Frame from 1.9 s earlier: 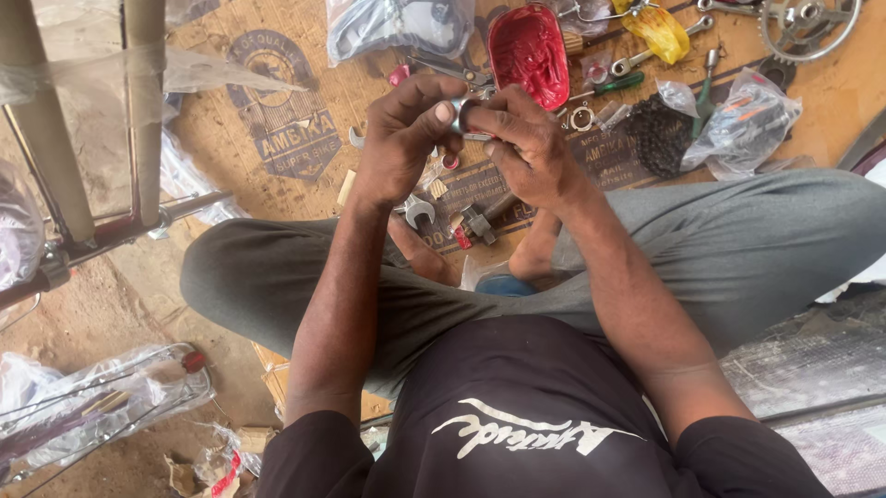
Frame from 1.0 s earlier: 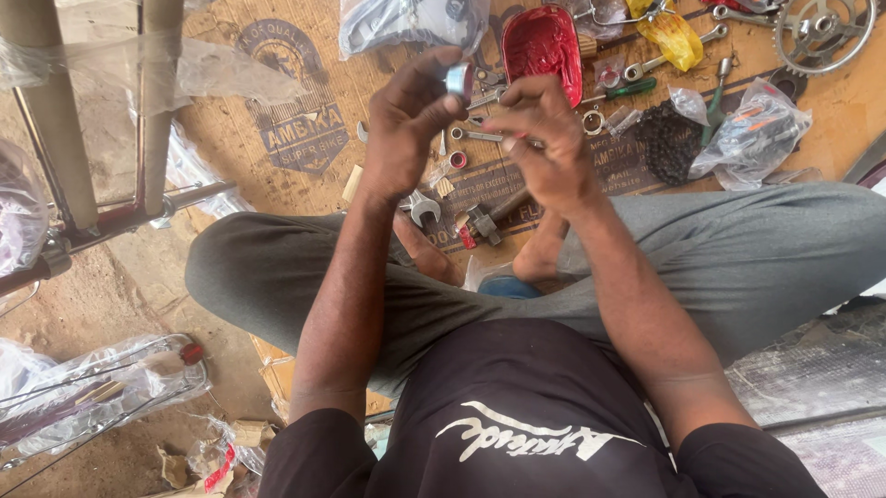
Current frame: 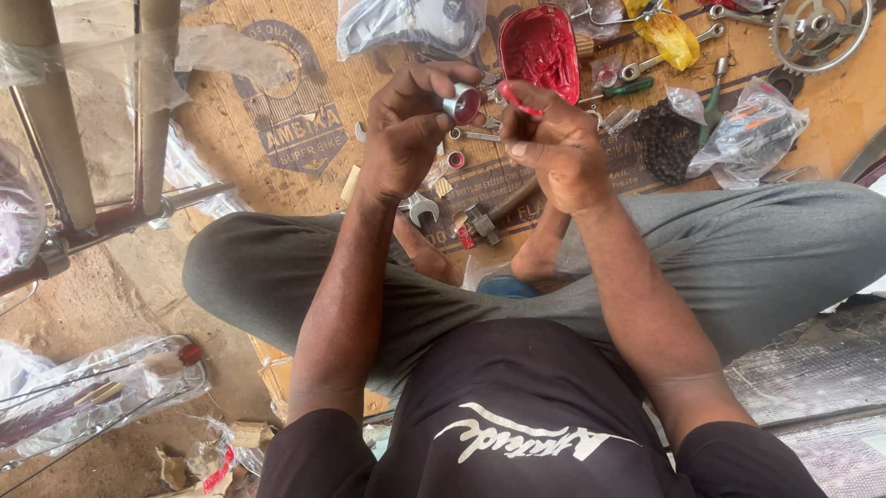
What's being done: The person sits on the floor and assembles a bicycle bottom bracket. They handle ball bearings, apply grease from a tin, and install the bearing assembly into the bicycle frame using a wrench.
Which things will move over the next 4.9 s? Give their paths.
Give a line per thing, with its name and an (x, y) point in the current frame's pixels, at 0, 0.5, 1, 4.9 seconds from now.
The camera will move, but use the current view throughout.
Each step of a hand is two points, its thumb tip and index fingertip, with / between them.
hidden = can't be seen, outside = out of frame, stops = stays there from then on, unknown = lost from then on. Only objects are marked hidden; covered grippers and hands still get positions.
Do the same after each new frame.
silver bearing cup: (464, 105) (462, 110) (436, 87) (413, 39)
left hand: (448, 124)/(446, 95) (438, 138)/(444, 109) (420, 112)/(422, 85) (405, 53)/(401, 21)
right hand: (512, 150)/(509, 89) (488, 151)/(467, 110) (490, 150)/(463, 75) unknown

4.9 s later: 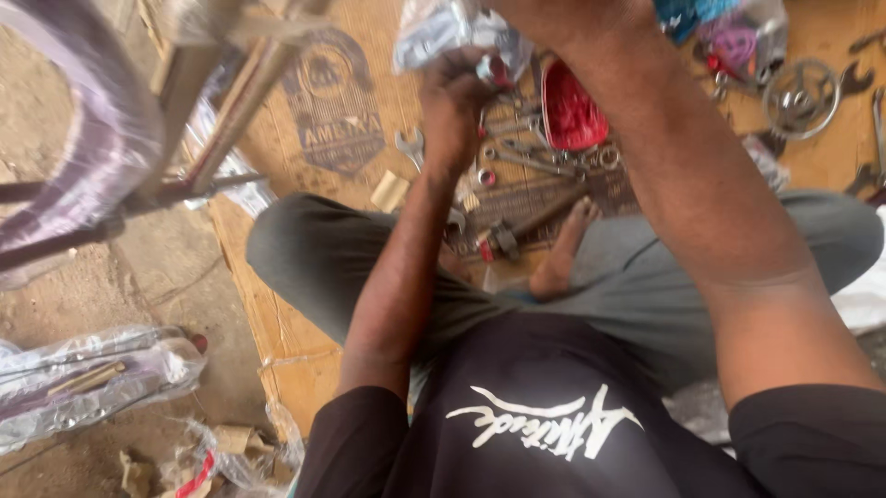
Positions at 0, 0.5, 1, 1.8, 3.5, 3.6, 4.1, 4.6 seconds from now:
left hand: (481, 81)/(484, 53) (508, 145)/(505, 134) (510, 193)/(514, 187) (512, 195)/(520, 179) (535, 98)/(523, 79) (519, 117)/(512, 107) (501, 154)/(493, 150) (466, 63)/(470, 44)

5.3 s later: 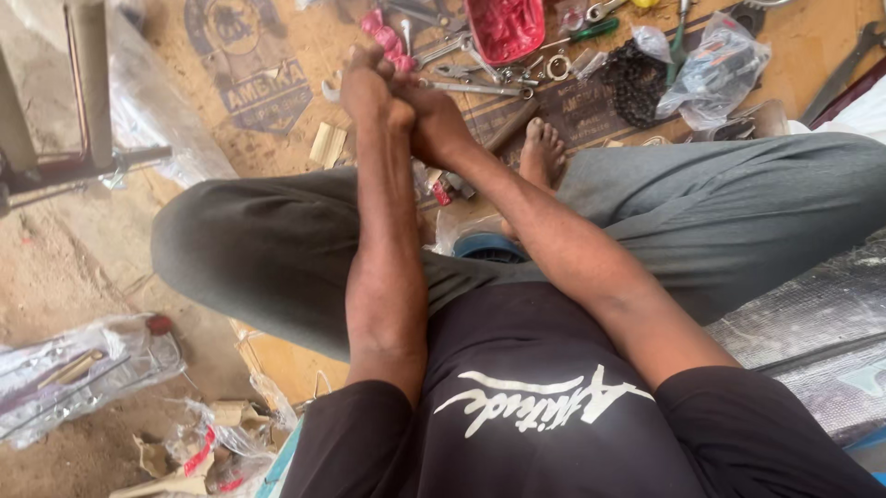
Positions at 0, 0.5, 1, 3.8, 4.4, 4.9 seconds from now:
wooden-handled hammer: (503, 137) (503, 137) (503, 137) hidden (530, 125) (478, 142)
crumpled beige wiping scrap: (388, 76) (404, 87) hidden hidden hidden (509, 185)
left hand: (360, 53)/(380, 48) (345, 46)/(361, 40) (438, 32)/(448, 43) (428, 61)/(434, 63) (520, 154)/(514, 151) (356, 87)/(361, 84)
right hand: (386, 116)/(380, 90) (407, 98)/(408, 89) (438, 109)/(420, 78) unknown

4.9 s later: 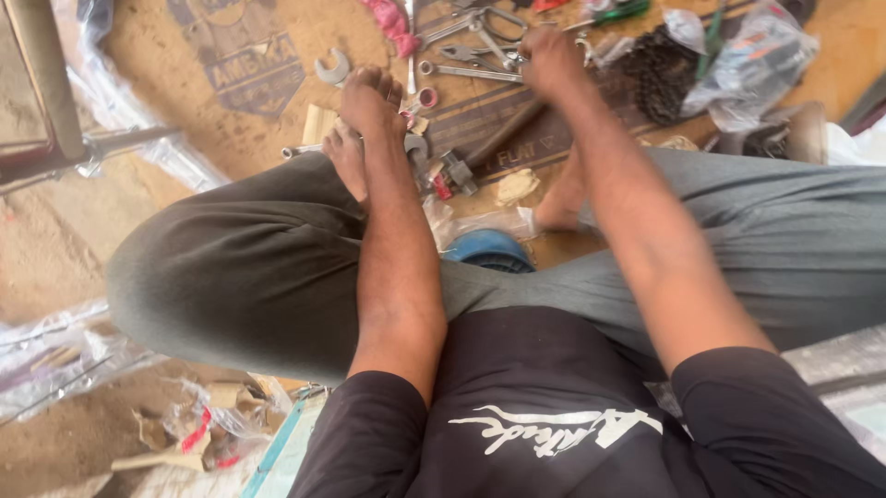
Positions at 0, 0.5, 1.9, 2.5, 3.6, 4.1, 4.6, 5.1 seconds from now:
wooden-handled hammer: (485, 152) (485, 152) (485, 152) (485, 152) hidden hidden (528, 171) (528, 171)
metal pliers: (476, 57) (476, 57) (476, 57) (546, 90) (541, 162) (536, 166) (511, 153) (511, 153)
left hand: (361, 70)/(366, 66) (393, 66)/(396, 63) (427, 54)/(431, 60) (464, 56)/(465, 58) (486, 74)/(485, 73) (459, 55)/(462, 60) unknown
right hand: (528, 64)/(523, 55) (515, 103)/(509, 101) (509, 63)/(502, 44) (556, 116)/(542, 99) (506, 174)/(494, 150) (495, 207)/(497, 190) (450, 167)/(458, 172) (452, 170)/(462, 170)

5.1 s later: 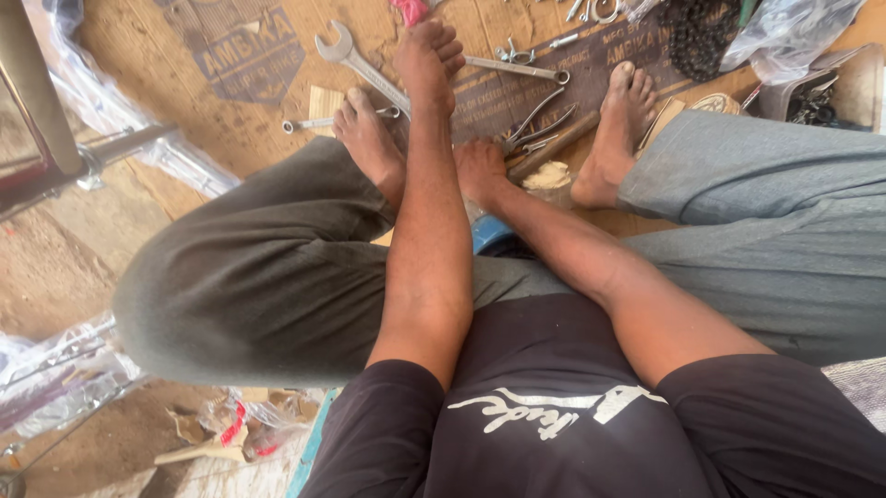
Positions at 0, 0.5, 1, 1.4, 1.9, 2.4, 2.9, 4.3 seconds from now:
wooden-handled hammer: (537, 158) (514, 163) stops
long ring spanner: (507, 66) (494, 65) stops
left hand: (434, 22)/(434, 28) (457, 21)/(459, 41) (441, 11)/(450, 38) (438, 14)/(450, 36) (499, 31)/(506, 48) (216, 0)/outside (184, 30)/(186, 42) (219, 29)/(213, 43)
right hand: (453, 160)/(465, 158) (500, 73)/(510, 67) (541, 62)/(534, 55) (541, 49)/(536, 45) (520, 40)/(524, 42) (514, 32)/(517, 24) (525, 46)/(525, 39) (520, 27)/(519, 14)

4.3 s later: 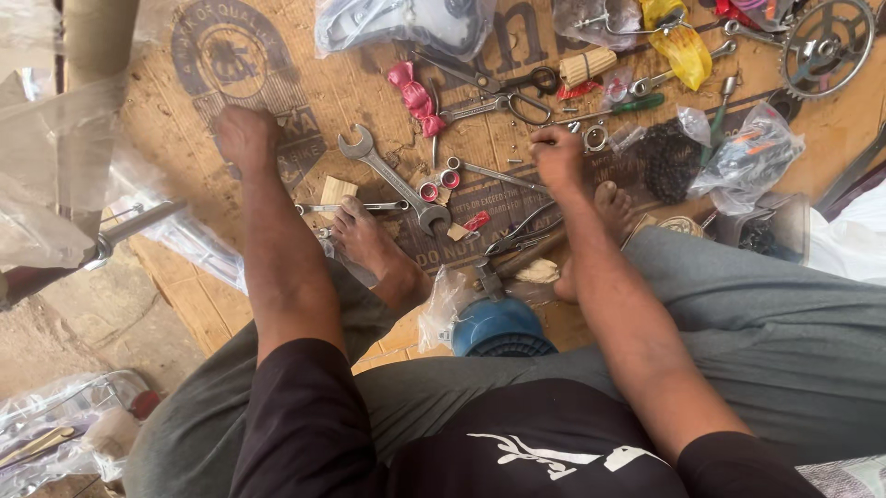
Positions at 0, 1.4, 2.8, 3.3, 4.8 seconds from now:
metal scissors: (498, 102) (498, 102) (498, 102) (526, 52) (521, 64)
left hand: (256, 101)/(247, 112) (473, 105)/(480, 111) (450, 103)/(465, 115) (436, 102)/(449, 116) (523, 101)/(529, 122)
right hand: (532, 145)/(532, 136) (495, 138)/(489, 133) (485, 118)/(488, 113) (532, 75)/(529, 64) (566, 165)/(571, 157)

